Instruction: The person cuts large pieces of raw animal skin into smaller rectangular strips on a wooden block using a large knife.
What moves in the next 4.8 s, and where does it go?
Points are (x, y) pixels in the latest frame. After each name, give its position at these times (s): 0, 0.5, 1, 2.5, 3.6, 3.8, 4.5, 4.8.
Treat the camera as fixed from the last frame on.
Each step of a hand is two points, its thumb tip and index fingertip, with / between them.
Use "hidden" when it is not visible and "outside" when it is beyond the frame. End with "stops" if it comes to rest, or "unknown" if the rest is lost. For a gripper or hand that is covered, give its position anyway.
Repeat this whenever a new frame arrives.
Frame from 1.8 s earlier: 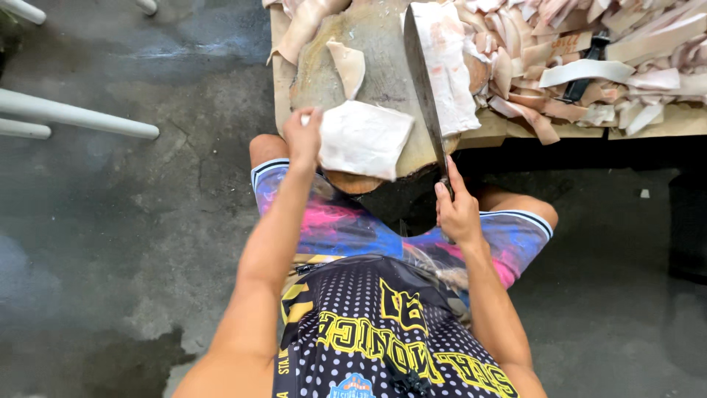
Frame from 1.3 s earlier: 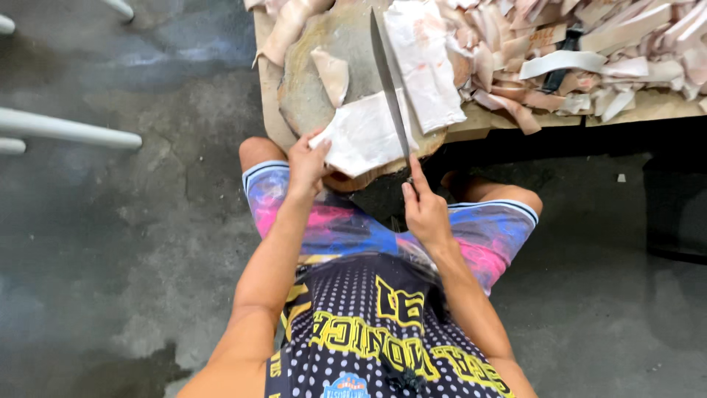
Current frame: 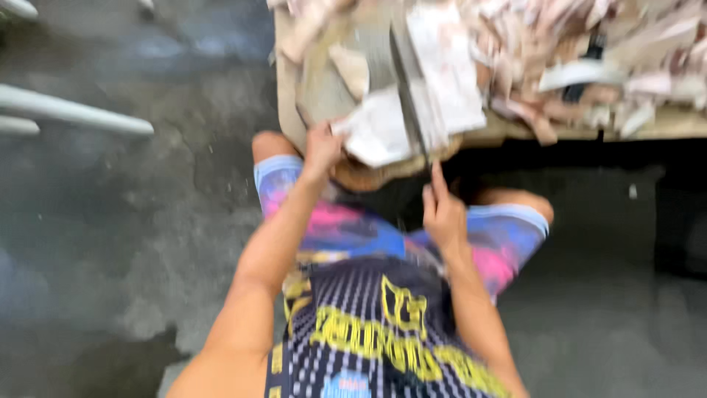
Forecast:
large machete knife: (409, 108) (570, 90) (412, 105) (452, 97) (422, 99) (398, 97) (355, 102) (356, 120)
white skin piece: (378, 126) (392, 96) (353, 115) (336, 138) (362, 112) stops
small triangular skin scrap: (350, 69) (350, 69) (350, 69) (350, 69) (365, 56) (349, 53) (316, 82) (304, 88)
left hand: (345, 119)/(343, 108) (363, 100)/(363, 89) (336, 111)/(338, 101) (334, 138)/(334, 139) (356, 76)/(354, 40) (342, 68)/(338, 54) (316, 87)/(309, 97) (293, 87)/(297, 97)
right hand: (424, 181)/(430, 154) (452, 201)/(485, 186) (427, 194)/(435, 164) (426, 216)/(450, 189) (423, 206)/(437, 175) (412, 204)/(424, 172) (385, 196)/(389, 166) (394, 207)/(395, 176)

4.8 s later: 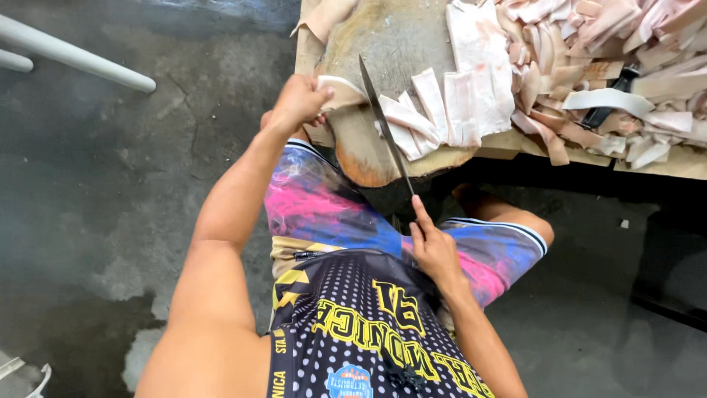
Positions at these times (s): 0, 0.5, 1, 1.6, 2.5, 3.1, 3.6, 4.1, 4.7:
large machete knife: (387, 133) (444, 102) (422, 118) (537, 127) (496, 153) (492, 133) outside (611, 126) (509, 143)
small triangular skin scrap: (340, 93) (381, 127) (381, 127) hidden hidden hidden hidden hidden hidden
long rectangular skin piece: (482, 57) (482, 57) (482, 57) (482, 57) (482, 57) (482, 57) (482, 57) (495, 54) (446, 51)
bunch of white skin strips: (436, 114) (462, 108) (460, 98) (460, 98) (442, 95) (443, 113) (632, 32) hidden hidden
left hand: (330, 90)/(331, 100) (374, 149)/(382, 160) (330, 135)/(332, 129) (420, 123)/(451, 94) (416, 125)/(425, 114) (442, 132)/(432, 112) (581, 83)/(615, 50) (522, 95)/(528, 93) (452, 39)/(435, 16)
right hand: (410, 224)/(416, 193) (440, 190)/(454, 162) (418, 223)/(434, 201) (492, 227)/(523, 203) (470, 233)/(492, 210) (475, 220)/(491, 193) outside (561, 209)/(584, 189) (489, 207)/(509, 185)

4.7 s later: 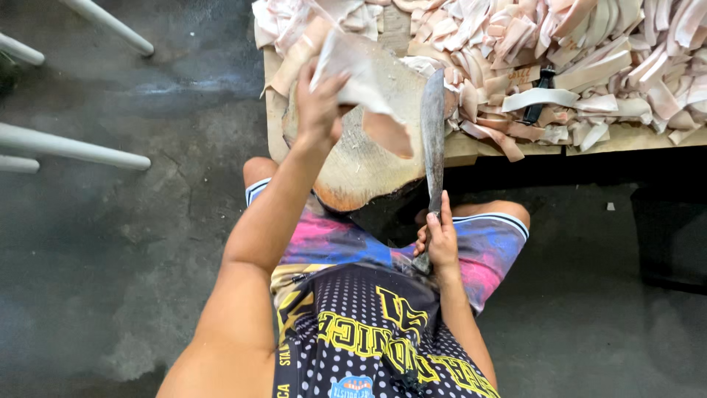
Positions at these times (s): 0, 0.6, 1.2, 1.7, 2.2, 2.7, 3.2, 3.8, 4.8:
large machete knife: (434, 155) (432, 154) (417, 124) (401, 112) (394, 137) (371, 130) (450, 126) (400, 132) (393, 116)
long rectangular skin piece: (359, 86) (350, 122) (346, 147) (342, 154) (342, 154) (340, 157) (349, 156) (346, 148) (353, 153)
left hand: (345, 77)/(330, 61) (342, 136)/(346, 110) (296, 162)/(305, 129) (296, 159)/(297, 137) (296, 159)/(297, 139) (301, 165)/(301, 145) (322, 163)/(326, 146) (319, 154)/(331, 155) (348, 165)/(346, 161)
right hand: (430, 215)/(445, 192) (423, 219)/(442, 194) (421, 218)/(432, 189) (419, 217)/(430, 181) (409, 212)/(416, 185) (395, 230)/(397, 204) (432, 227)/(452, 198) (408, 204)/(418, 177) (403, 210)/(414, 175)

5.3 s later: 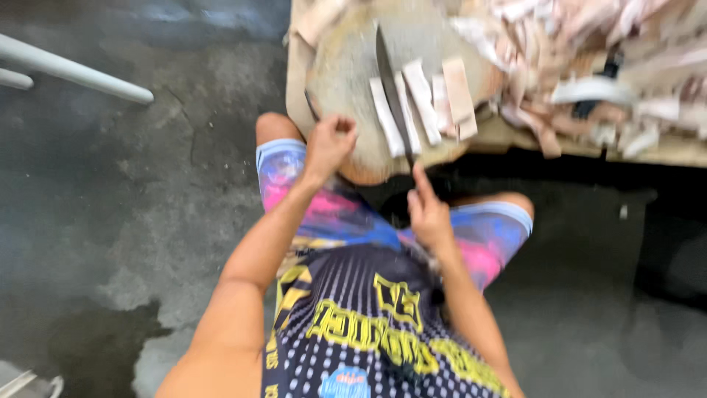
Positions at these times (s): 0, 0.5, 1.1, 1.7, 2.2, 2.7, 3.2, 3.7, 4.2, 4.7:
large machete knife: (395, 102) (590, 94) (480, 122) (527, 118) (566, 95) (471, 108) (470, 108) (464, 112) (434, 84) (516, 73)
bunch of pale skin strips: (431, 105) (443, 100) (428, 125) (519, 34) hidden hidden hidden hidden hidden hidden
wide pale pink skin sheet: hidden hidden outside outside outside outside outside (405, 59) (378, 96) (391, 101)
left hand: (352, 133)/(351, 127) (413, 123)/(488, 108) (423, 122)/(431, 107) (517, 59)/(515, 26) outside outside outside (360, 83)/(360, 71) (328, 85)/(327, 70) (345, 87)/(345, 74)
right hand: (413, 193)/(422, 161) (517, 217)/(553, 193) (481, 194)/(490, 168) (479, 211)/(477, 208) (498, 194)/(495, 192) (461, 180)/(460, 182) (457, 179)/(452, 174) (474, 177)/(457, 170) (435, 186)/(449, 158) (478, 188)/(505, 152)

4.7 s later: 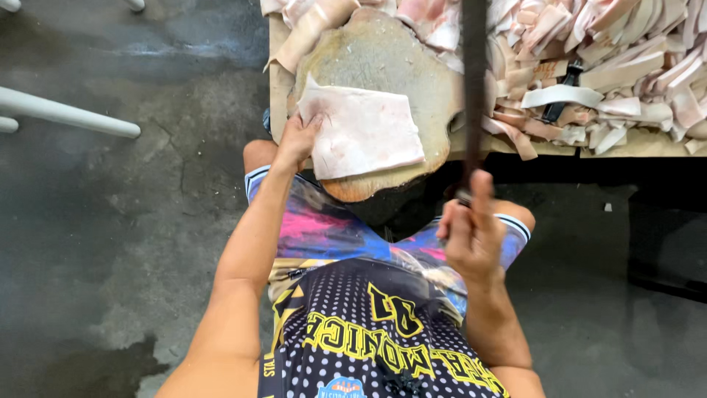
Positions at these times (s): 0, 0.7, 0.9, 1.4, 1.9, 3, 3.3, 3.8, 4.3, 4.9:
large machete knife: (474, 99) (464, 96) (569, 115) (443, 94) (373, 99) (553, 108) (390, 111) (377, 111) (487, 113) (437, 120)
wide pale pink skin sheet: (363, 130) (362, 137) (365, 130) (354, 132) (339, 119) (358, 140) (353, 143) (357, 131) (355, 138) (357, 142)
left hand: (322, 117)/(322, 105) (329, 123)/(330, 110) (330, 123)/(331, 108) (329, 122)/(328, 104) (320, 120)/(317, 103) (328, 161)/(329, 154) (329, 158)/(329, 150) (334, 148)/(336, 141) (338, 151)/(340, 150) (345, 153)/(347, 152)
right hand: (452, 209)/(472, 175) (459, 196)/(474, 163) (464, 222)/(471, 203) (443, 197)/(459, 160) (400, 201)/(403, 173) (441, 226)/(472, 212) (408, 191)/(417, 164) (400, 205)/(408, 178) (434, 222)/(455, 198) (426, 219)/(443, 190)

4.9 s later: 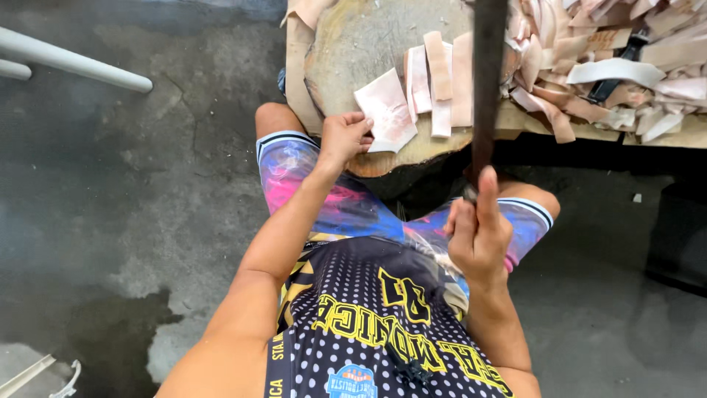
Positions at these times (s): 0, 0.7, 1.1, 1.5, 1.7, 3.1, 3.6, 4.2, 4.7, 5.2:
large machete knife: (486, 94) (522, 98) (387, 88) (588, 93) (582, 113) (468, 125) (465, 144) (552, 107) (546, 101) (472, 126)
bunch of pink skin strips: (440, 82) (440, 82) (440, 82) (478, 63) (490, 52) (473, 87) outside hidden hidden hidden
red-stained skin piece: hidden hidden hidden outside outside outside outside outside outside (406, 98)
left hand: (369, 121)/(371, 120) (352, 109)/(353, 113) (355, 128)/(363, 104) (406, 100)/(491, 109) (403, 101)/(495, 112) (422, 98)/(444, 74) outside outside outside (394, 78)/(388, 46)
right hand: (457, 204)/(482, 175) (463, 215)/(493, 196) (415, 190)/(424, 160) (506, 209)/(538, 187) (509, 216)/(538, 195) (464, 188)/(470, 164) (466, 199)/(480, 170) (514, 185)/(533, 166) (507, 183)/(528, 161) (464, 199)/(483, 170)

